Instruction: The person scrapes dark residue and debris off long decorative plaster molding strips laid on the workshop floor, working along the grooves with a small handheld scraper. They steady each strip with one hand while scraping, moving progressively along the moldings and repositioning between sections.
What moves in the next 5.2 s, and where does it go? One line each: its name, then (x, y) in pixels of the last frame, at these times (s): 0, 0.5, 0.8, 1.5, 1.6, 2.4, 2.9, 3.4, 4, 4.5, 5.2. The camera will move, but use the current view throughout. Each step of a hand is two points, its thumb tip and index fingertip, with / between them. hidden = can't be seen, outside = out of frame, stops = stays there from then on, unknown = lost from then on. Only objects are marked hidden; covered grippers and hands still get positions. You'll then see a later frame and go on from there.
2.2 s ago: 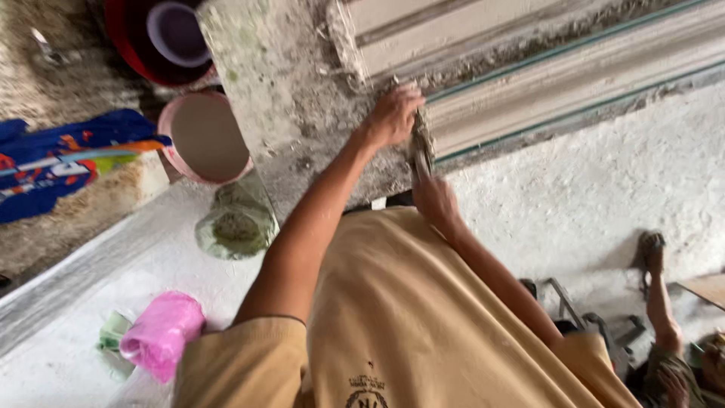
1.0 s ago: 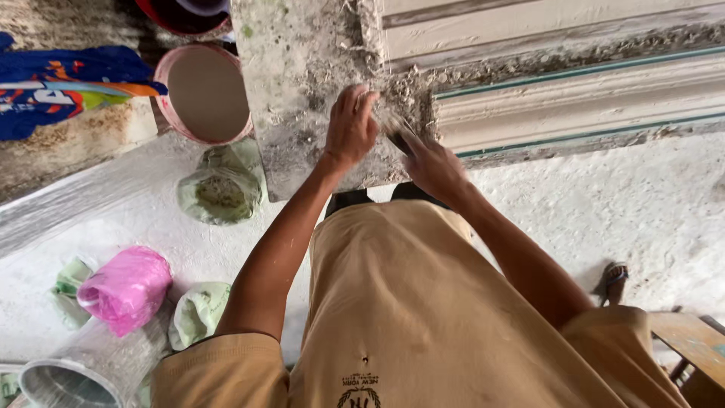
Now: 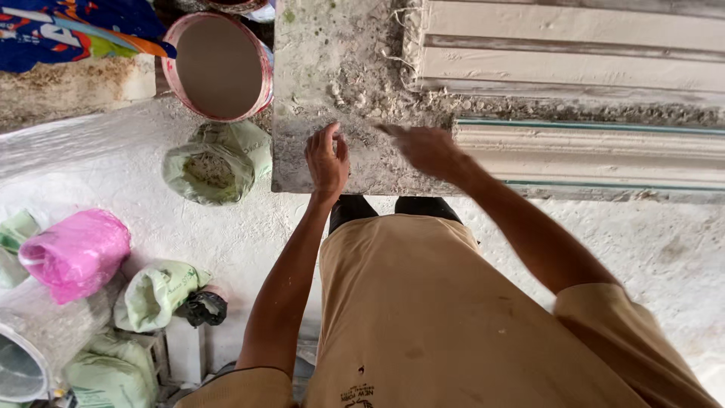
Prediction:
small dark handheld scraper: (397, 133) (411, 95) (277, 142) (319, 130) (292, 83) (383, 181) (485, 190) (429, 171) (416, 162) (504, 210) (449, 195)
left hand: (345, 139)/(341, 132) (310, 139)/(306, 139) (246, 163)/(245, 159) (274, 152)/(287, 148) (276, 153)/(292, 149) (259, 163)/(242, 159) (411, 176)/(413, 162) (400, 181)/(397, 163) (401, 175)/(402, 163) (431, 177)/(443, 153) (409, 163)/(421, 143)
right hand: (408, 140)/(397, 121) (425, 121)/(417, 103) (288, 151)/(262, 132) (333, 135)/(329, 119) (317, 109)/(316, 93) (388, 195)/(396, 188) (487, 201)/(485, 184) (450, 187)/(441, 168) (427, 176)/(422, 167) (522, 189)/(508, 192) (485, 182)/(479, 177)

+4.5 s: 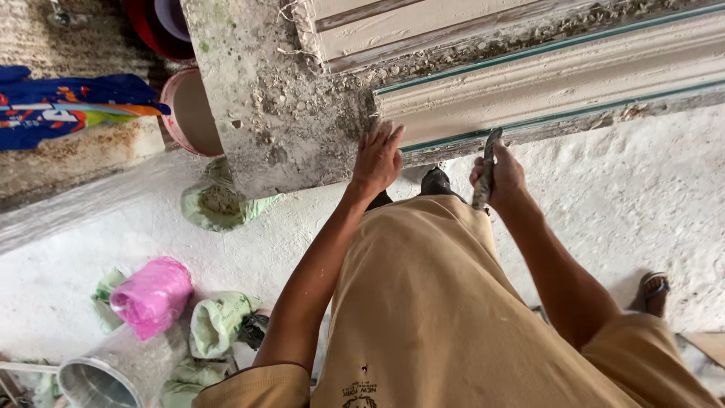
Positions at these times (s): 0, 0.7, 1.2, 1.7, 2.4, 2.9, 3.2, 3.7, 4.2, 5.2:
small dark handheld scraper: (487, 168) (422, 167) (426, 156) (651, 108) (533, 130) outside (555, 129) outside outside outside
left hand: (395, 152)/(398, 125) (357, 143)/(360, 119) (369, 137)/(375, 116) (397, 153)/(399, 113) (424, 137)/(420, 107) (518, 119)/(486, 84) (514, 103)/(482, 78) (629, 86)/(606, 45) (715, 72)/(687, 36) outside
right hand: (498, 140)/(487, 148) (454, 143)/(451, 140) (449, 141)/(448, 141) (657, 76)/(654, 79) (566, 106)/(555, 112) outside (615, 90)/(615, 93) outside outside outside

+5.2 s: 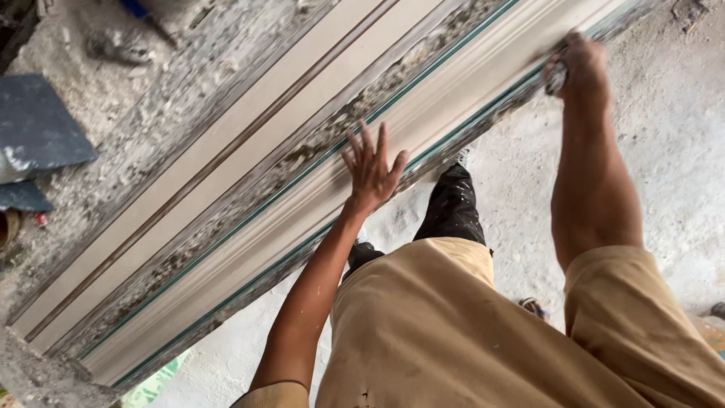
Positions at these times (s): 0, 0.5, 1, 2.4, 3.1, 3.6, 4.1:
small dark handheld scraper: (558, 70) (608, 24) (573, 48) outside outside outside (565, 62)
left hand: (405, 155)/(381, 122) (436, 116)/(405, 101) (435, 112)/(411, 93) (567, 26)/(518, 10) (548, 34)/(506, 17) (544, 37)/(507, 22) (511, 52)/(483, 43)
right hand: (571, 16)/(559, 25) outside outside/(602, 12) outside outside outside (574, 72)/(539, 61)

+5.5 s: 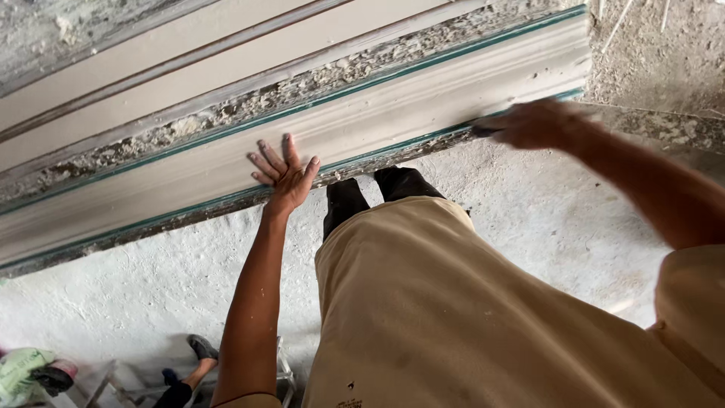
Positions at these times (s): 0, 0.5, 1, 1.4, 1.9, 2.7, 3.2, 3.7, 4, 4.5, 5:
small dark handheld scraper: (504, 125) (282, 178) (515, 115) (268, 188) (291, 176) (115, 231) (185, 209) (126, 223) (9, 262) outside (105, 236)
left hand: (317, 162)/(283, 138) (260, 159)/(258, 140) (252, 166)/(231, 148) (212, 162)/(222, 142) (167, 191)/(154, 174) (56, 206)/(72, 189) (30, 226)/(38, 209) outside/(7, 207) outside outside outside
right hand: (495, 140)/(475, 129) (292, 191)/(288, 187) (501, 133)/(490, 109) (278, 200)/(275, 189) (294, 191)/(278, 173) (114, 240)/(122, 227) (186, 221)/(180, 200) (126, 235)/(131, 221) (16, 272)/(10, 256) outside (98, 246)/(105, 224)

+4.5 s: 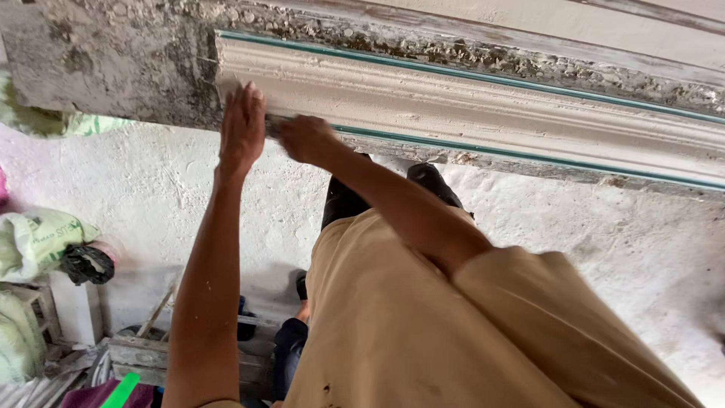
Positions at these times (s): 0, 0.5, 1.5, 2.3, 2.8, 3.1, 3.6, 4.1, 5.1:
small dark handheld scraper: (276, 127) (545, 165) (254, 40) (518, 96) (683, 124) outside outside outside outside
left hand: (259, 92)/(249, 80) (252, 91)/(233, 78) (183, 114)/(178, 103) (371, 107)/(357, 85) (543, 135)/(531, 113) (622, 142)/(612, 118) outside outside outside
right hand: (287, 144)/(276, 130) (535, 173)/(529, 150) (255, 58)/(261, 43) (522, 110)/(522, 102) (688, 140)/(686, 128) outside outside outside outside

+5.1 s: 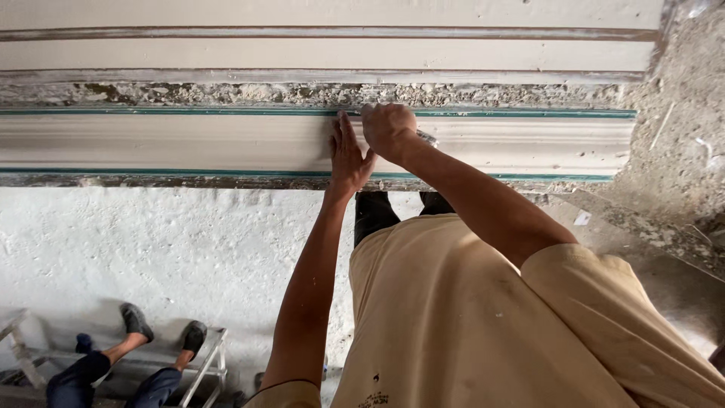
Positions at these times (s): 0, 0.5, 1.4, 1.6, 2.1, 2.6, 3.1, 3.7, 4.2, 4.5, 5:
small dark handheld scraper: (391, 126) (583, 130) outside outside outside (614, 119) (597, 96) (592, 85) (641, 83) (508, 82) (531, 92)
left hand: (380, 142)/(342, 109) (380, 149)/(338, 109) (454, 78)/(404, 31) (450, 85)/(398, 40) (444, 91)/(397, 45) (445, 96)/(399, 41) (446, 87)/(408, 29) (447, 74)/(422, 21) (416, 100)/(378, 64) (418, 105)/(381, 67) (412, 114)/(388, 72)
right hand: (375, 132)/(379, 119) (568, 122)/(561, 112) outside outside outside (615, 134)/(615, 112) (609, 108)/(579, 94) (604, 94)/(582, 85) (616, 94)/(607, 87) (530, 94)/(502, 79) (545, 103)/(518, 90)

